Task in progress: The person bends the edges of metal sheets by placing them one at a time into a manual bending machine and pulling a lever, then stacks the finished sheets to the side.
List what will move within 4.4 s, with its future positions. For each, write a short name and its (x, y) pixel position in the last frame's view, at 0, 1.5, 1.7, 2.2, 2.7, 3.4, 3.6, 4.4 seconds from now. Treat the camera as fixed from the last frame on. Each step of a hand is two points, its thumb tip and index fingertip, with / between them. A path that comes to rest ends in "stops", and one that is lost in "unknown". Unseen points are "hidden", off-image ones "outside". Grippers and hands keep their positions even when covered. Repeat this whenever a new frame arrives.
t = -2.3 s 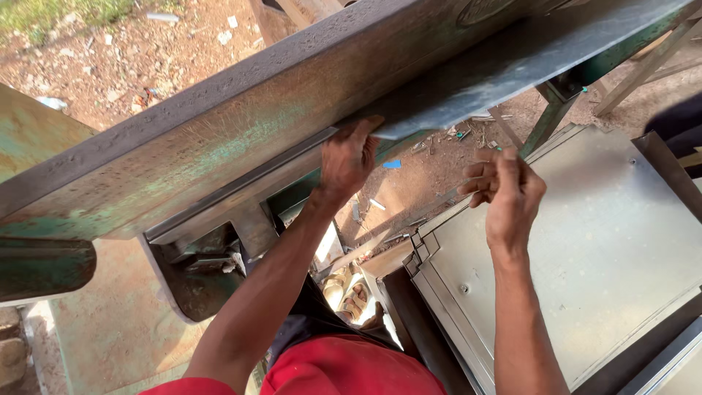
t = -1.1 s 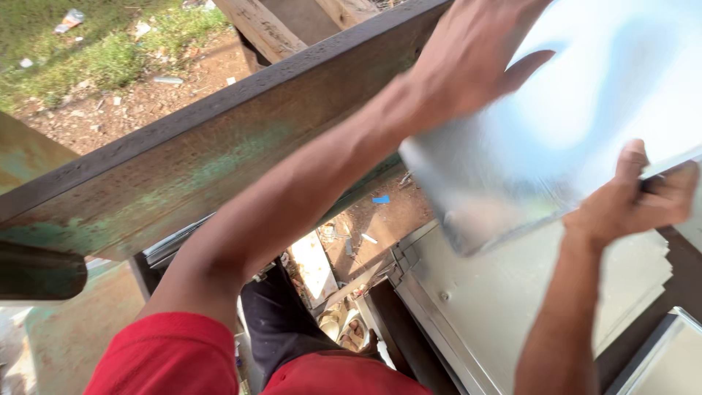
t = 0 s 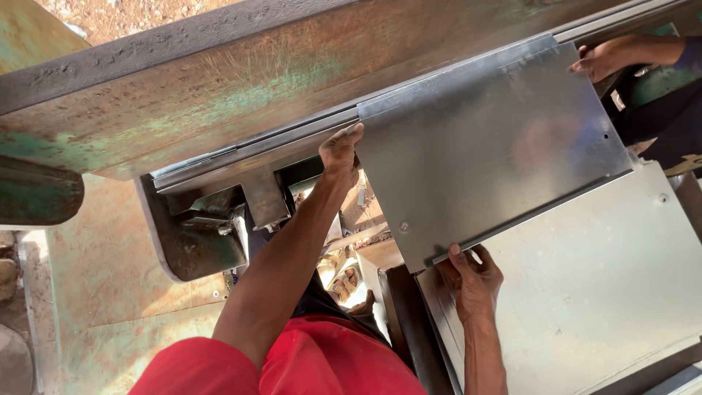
notched metal sheet: (494, 154) (502, 146) (505, 149) (502, 159) (531, 116) (488, 144) (485, 138) (491, 139)
left hand: (361, 126)/(357, 129) (358, 118)/(349, 129) (358, 120)/(347, 133) (327, 186)/(333, 185) (332, 136)/(343, 145) (347, 127)/(344, 127) stops
right hand: (452, 247)/(462, 239) (444, 244)/(450, 244) (445, 246)/(450, 245) (469, 229)/(463, 237) (509, 155)/(490, 189) (453, 230)/(451, 232) stops

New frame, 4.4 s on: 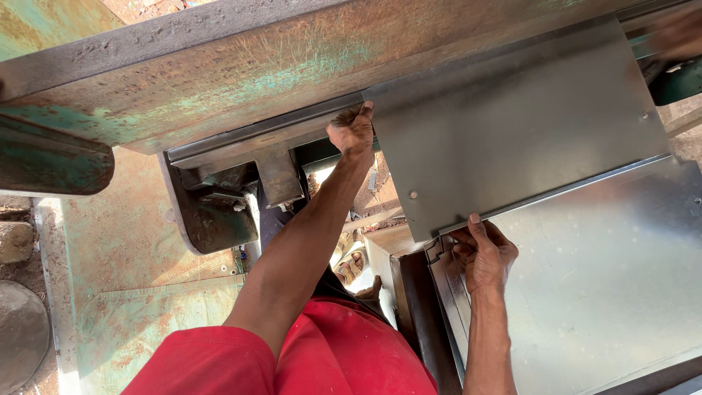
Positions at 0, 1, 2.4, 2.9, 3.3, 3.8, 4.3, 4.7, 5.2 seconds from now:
notched metal sheet: (516, 129) (533, 61) (534, 179) (507, 219) (502, 188) (507, 193) (505, 187) (504, 188) (517, 200)
left hand: (370, 107)/(365, 105) (401, 121)/(405, 98) (413, 188)/(400, 138) (415, 137)/(412, 134) (407, 105)/(401, 104) (411, 99)/(400, 98) (409, 96)/(397, 93) (408, 96)/(396, 92) (424, 134)/(419, 137)
right hand: (469, 217)/(470, 217) (538, 112)/(590, 59) (589, 219)/(616, 203) (530, 343)/(551, 357) (530, 313)/(527, 319) (522, 316)/(519, 320) (520, 313)/(523, 321) (519, 314)/(524, 322) (543, 326)/(545, 332)

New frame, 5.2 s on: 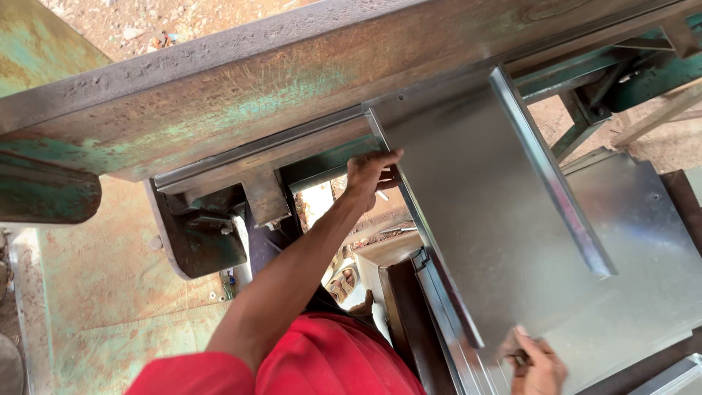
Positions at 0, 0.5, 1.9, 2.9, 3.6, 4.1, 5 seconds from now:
notched metal sheet: (491, 208) (583, 234) (478, 232) (477, 193) (478, 203) (486, 221) (497, 206)
left hand: (399, 150)/(395, 153) (419, 199)/(408, 157) (384, 149)/(376, 156) (384, 123)/(377, 117) (386, 121)/(378, 118) (400, 156)/(397, 163) (402, 156)/(396, 159)
right hand: (526, 329)/(529, 336) (655, 329)/(645, 312) (519, 331)/(544, 338) (515, 311)/(521, 317) (514, 312)/(522, 316) (534, 316)/(532, 321) (573, 319)/(591, 307)

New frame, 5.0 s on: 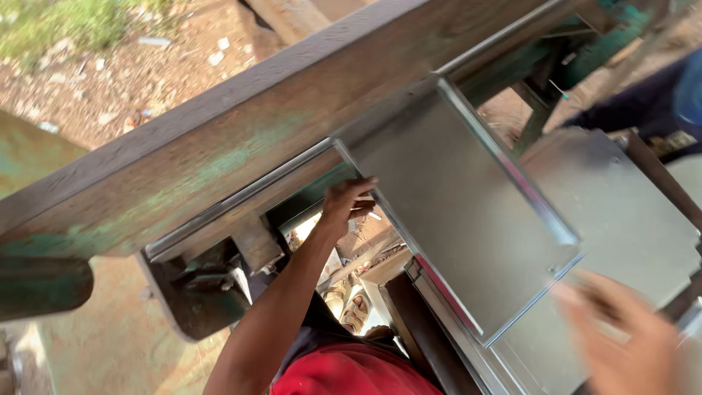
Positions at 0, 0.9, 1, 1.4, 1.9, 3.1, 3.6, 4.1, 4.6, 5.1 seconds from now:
notched metal sheet: (458, 206) outside outside outside stops
notched metal sheet: (609, 225) (609, 225) (609, 225) (563, 225) (512, 174) (485, 163) (487, 158) (498, 163) (513, 130) (470, 167)
left hand: (373, 180)/(370, 184) (565, 291)/(553, 270) (519, 260)/(507, 244) (450, 236)/(451, 226) (414, 185)/(409, 182) (359, 165)/(356, 166) (359, 164)/(356, 163) (343, 224)/(347, 221) (349, 174)/(355, 178) (353, 170)/(351, 171)
right hand: (557, 293)/(571, 279) outside outside (584, 350)/(629, 357) (530, 285)/(533, 285) (466, 271)/(475, 268) (466, 272)/(474, 270) (506, 242)/(504, 264) (520, 192)/(510, 210) (458, 265)/(461, 274)

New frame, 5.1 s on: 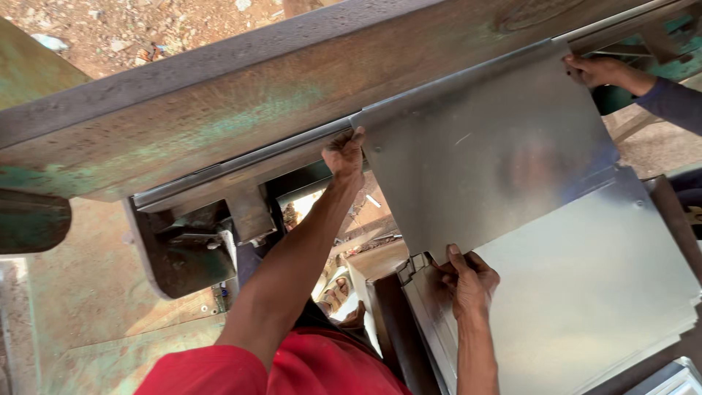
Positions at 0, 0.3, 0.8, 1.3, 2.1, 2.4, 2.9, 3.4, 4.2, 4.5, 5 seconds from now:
notched metal sheet: (488, 151) (498, 143) (504, 143) (499, 153) (577, 72) (521, 12) (566, 53) outside (508, 203) (489, 169) (491, 161)
left hand: (365, 133)/(363, 133) (370, 127)/(366, 126) (369, 126)/(365, 125) (358, 163)/(359, 154) (396, 115)/(394, 116) (367, 74)/(370, 71) (391, 109)/(379, 116) (672, 143)/outside (376, 180)/(376, 178) (359, 149)/(356, 148) (359, 141)/(352, 147)
right hand: (453, 249)/(454, 258) (459, 246)/(460, 246) (459, 245)/(461, 248) (477, 236)/(471, 245) (523, 155)/(496, 155) (471, 189)/(488, 169) (440, 205)/(498, 157) outside (467, 302)/(472, 297) (449, 264)/(456, 255) (445, 256)/(453, 249)

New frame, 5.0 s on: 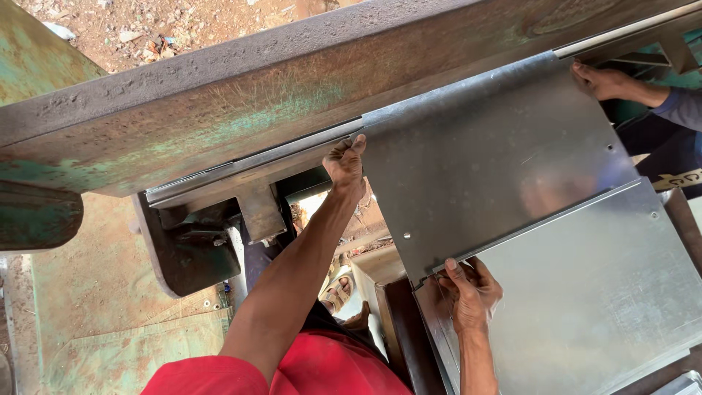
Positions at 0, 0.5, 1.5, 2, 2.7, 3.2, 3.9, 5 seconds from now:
notched metal sheet: (499, 165) (503, 165) (532, 176) (549, 157) (506, 159) (510, 154) (563, 139) (473, 83)
left hand: (364, 139)/(356, 145) (363, 135)/(352, 150) (337, 199)/(340, 197) (353, 145)/(359, 149) (359, 134)/(354, 137) (359, 132)/(353, 134) (405, 177)/(415, 140) (377, 123)/(386, 134)
right hand: (449, 261)/(457, 253) (447, 260)/(457, 251) (497, 234)/(484, 261) (516, 214)/(498, 233) (464, 242)/(458, 248) (464, 241)/(460, 246) (528, 144)/(531, 167) unknown

